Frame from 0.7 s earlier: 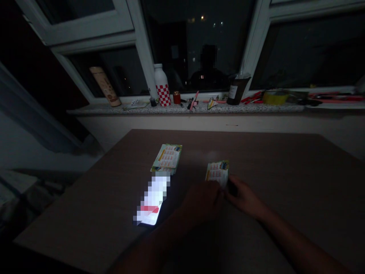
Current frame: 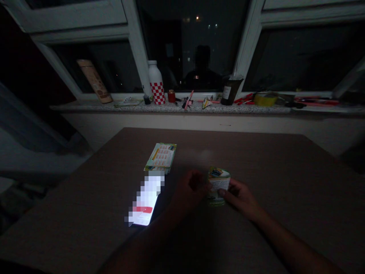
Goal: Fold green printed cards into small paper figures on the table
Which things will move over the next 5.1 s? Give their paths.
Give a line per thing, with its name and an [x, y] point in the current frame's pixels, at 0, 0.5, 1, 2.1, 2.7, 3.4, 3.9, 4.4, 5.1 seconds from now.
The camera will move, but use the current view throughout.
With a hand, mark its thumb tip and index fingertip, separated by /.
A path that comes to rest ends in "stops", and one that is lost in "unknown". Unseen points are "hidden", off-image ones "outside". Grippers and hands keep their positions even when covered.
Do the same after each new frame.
left hand: [209, 184]/[203, 178] [209, 184]/[210, 187] [207, 182]/[208, 185] [207, 181]/[207, 186] stops

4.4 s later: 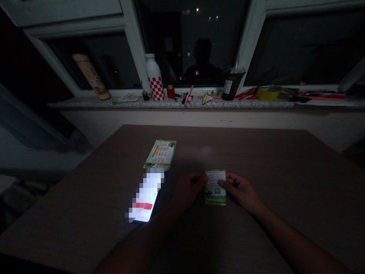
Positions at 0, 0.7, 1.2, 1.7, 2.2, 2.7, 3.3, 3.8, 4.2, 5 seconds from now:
right hand: [219, 181]/[214, 178] [217, 186]/[214, 176] [217, 186]/[214, 177] [217, 186]/[215, 176] [217, 186]/[215, 178] [217, 186]/[215, 177] [217, 186]/[215, 178] [217, 186]/[215, 177] [216, 186]/[213, 177] [221, 180]/[221, 172]

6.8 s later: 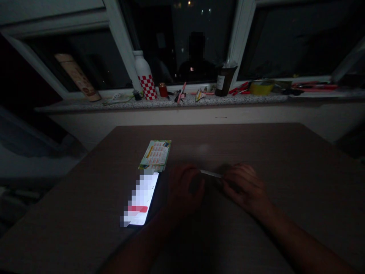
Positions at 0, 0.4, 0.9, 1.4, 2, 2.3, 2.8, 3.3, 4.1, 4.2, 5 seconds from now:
green printed card: [210, 174] [205, 183] [209, 186] [211, 184] [214, 186] [207, 180] [212, 184] [212, 185] [212, 181] [213, 179] [217, 177]
left hand: [201, 181]/[200, 173] [208, 191]/[210, 190] [200, 187]/[202, 186] [205, 188]/[206, 182] [208, 190]/[210, 191] [199, 185]/[200, 186] [207, 192]/[209, 185] [204, 188]/[205, 187] [202, 182]/[202, 182] [203, 180]/[203, 179] [208, 184]/[202, 174]
right hand: [225, 183]/[223, 181] [215, 194]/[212, 193] [218, 192]/[217, 193] [221, 189]/[219, 189] [222, 186]/[221, 188] [234, 179]/[236, 182] [219, 191]/[217, 193] [221, 192]/[219, 193] [227, 182]/[227, 175] [229, 180]/[228, 175] [222, 188]/[218, 177]

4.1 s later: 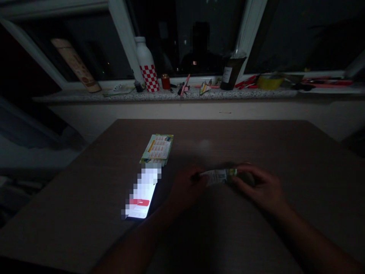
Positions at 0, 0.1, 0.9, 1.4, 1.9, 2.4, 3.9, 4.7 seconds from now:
green printed card: [217, 177] [219, 175] [223, 173] [229, 173] [228, 172] [223, 172] [219, 186] [217, 186]
left hand: [207, 177]/[207, 177] [208, 175]/[208, 175] [214, 180]/[207, 169] [218, 184]/[218, 176] [215, 175]/[216, 177] [210, 174]/[207, 175] [213, 180]/[214, 181] [212, 180]/[214, 182]
right hand: [234, 178]/[234, 171] [236, 176]/[235, 171] [228, 184]/[225, 172] [233, 187]/[232, 176] [231, 177]/[226, 176] [228, 179]/[235, 166] [225, 179]/[223, 176] [226, 182]/[224, 179]

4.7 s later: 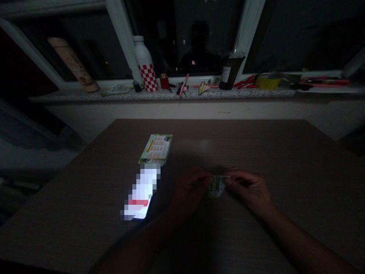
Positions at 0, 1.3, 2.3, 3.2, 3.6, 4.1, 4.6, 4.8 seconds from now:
green printed card: [217, 186] [214, 183] [214, 181] [213, 179] [213, 178] stops
left hand: [212, 179]/[214, 181] [207, 176]/[209, 177] [205, 174]/[207, 177] [205, 173]/[205, 175] [204, 172]/[205, 174] stops

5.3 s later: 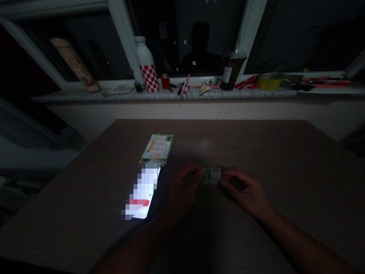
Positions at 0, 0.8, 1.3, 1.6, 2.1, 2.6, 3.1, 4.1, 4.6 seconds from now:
green printed card: [212, 176] [219, 181] [219, 184] [218, 184] [220, 181] [220, 185] stops
left hand: [202, 172]/[203, 172] [211, 184]/[211, 178] [216, 191]/[216, 192] [216, 190]/[214, 191] [203, 182]/[203, 181] [215, 188]/[216, 190] [220, 195]/[221, 194] [219, 194]/[221, 197] [212, 187]/[214, 188]
right hand: [222, 182]/[221, 180] [230, 186]/[229, 186] [222, 193]/[220, 192] [222, 196]/[220, 195] [231, 186]/[229, 186] [227, 191]/[225, 191] [226, 194]/[227, 197] [226, 193]/[226, 196] [233, 188]/[233, 191]

